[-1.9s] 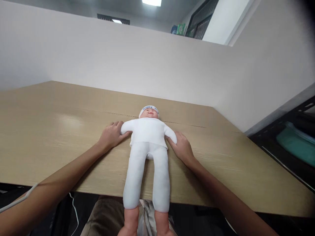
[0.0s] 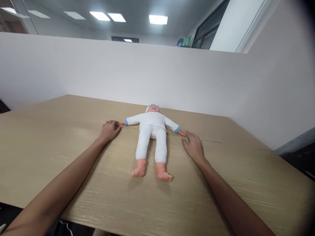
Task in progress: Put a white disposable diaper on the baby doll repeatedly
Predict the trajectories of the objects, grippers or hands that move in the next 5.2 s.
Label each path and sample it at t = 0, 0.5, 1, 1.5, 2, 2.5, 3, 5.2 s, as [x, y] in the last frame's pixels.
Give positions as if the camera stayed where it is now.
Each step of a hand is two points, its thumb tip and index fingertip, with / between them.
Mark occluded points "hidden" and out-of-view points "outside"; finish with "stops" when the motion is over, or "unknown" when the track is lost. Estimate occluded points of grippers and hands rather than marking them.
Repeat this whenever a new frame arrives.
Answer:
left hand: [121, 126]/[118, 123] [123, 131]/[119, 123] [124, 128]/[123, 120] [122, 130]/[118, 120] [122, 131]/[119, 122] [122, 131]/[119, 122] [122, 131]/[118, 122] outside

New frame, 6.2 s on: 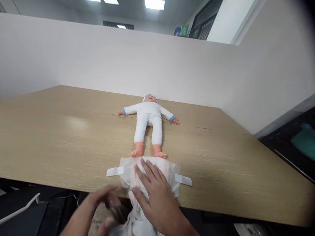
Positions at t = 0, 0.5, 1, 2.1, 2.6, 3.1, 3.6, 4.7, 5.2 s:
baby doll in white outfit: [149, 114] [149, 114] [149, 114] [149, 107] [148, 110] [148, 114] [148, 113] [148, 110] [148, 110]
white disposable diaper: [145, 200] [141, 192] [140, 180] hidden [143, 137] [143, 137] [143, 137] [146, 131] [150, 119]
left hand: [110, 216]/[114, 181] [138, 148]/[162, 146] [153, 144]/[159, 145] [157, 113]/[163, 105] [154, 129]/[160, 122] [129, 138]/[137, 132] [122, 143]/[134, 138] [129, 141]/[138, 135] [144, 111]/[144, 113]
right hand: [134, 188]/[133, 166] [132, 189]/[131, 166] [134, 183]/[131, 159] unknown

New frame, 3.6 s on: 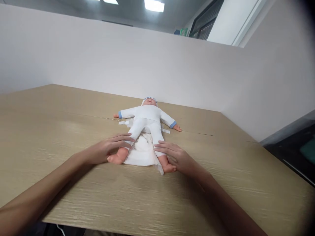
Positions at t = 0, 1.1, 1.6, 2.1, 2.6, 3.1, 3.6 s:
white disposable diaper: [143, 148] [145, 142] [151, 126] [148, 124] [148, 133] [149, 138] [148, 136]
left hand: [117, 155]/[131, 149] [126, 153]/[136, 146] [143, 117]/[144, 119] [146, 108]/[143, 116] [140, 107]/[141, 106] [164, 134]/[162, 125] [163, 137]/[163, 122]
right hand: [168, 156]/[155, 150] [162, 148]/[156, 145] [162, 117]/[158, 120] unknown

